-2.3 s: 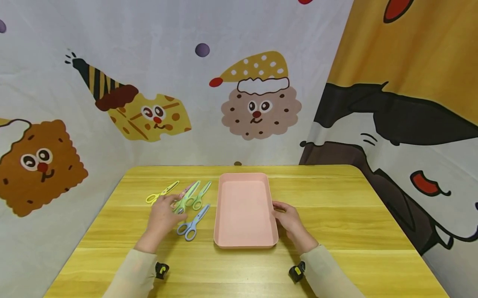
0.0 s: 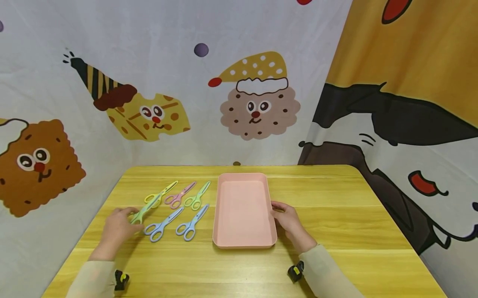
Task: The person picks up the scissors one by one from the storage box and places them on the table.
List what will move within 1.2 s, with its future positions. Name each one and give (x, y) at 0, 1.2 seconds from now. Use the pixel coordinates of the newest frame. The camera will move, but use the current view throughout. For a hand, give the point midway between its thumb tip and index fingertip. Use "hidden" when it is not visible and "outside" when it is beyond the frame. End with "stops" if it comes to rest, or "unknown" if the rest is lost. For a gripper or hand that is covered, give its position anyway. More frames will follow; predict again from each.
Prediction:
green craft scissors: (146, 208) (146, 218)

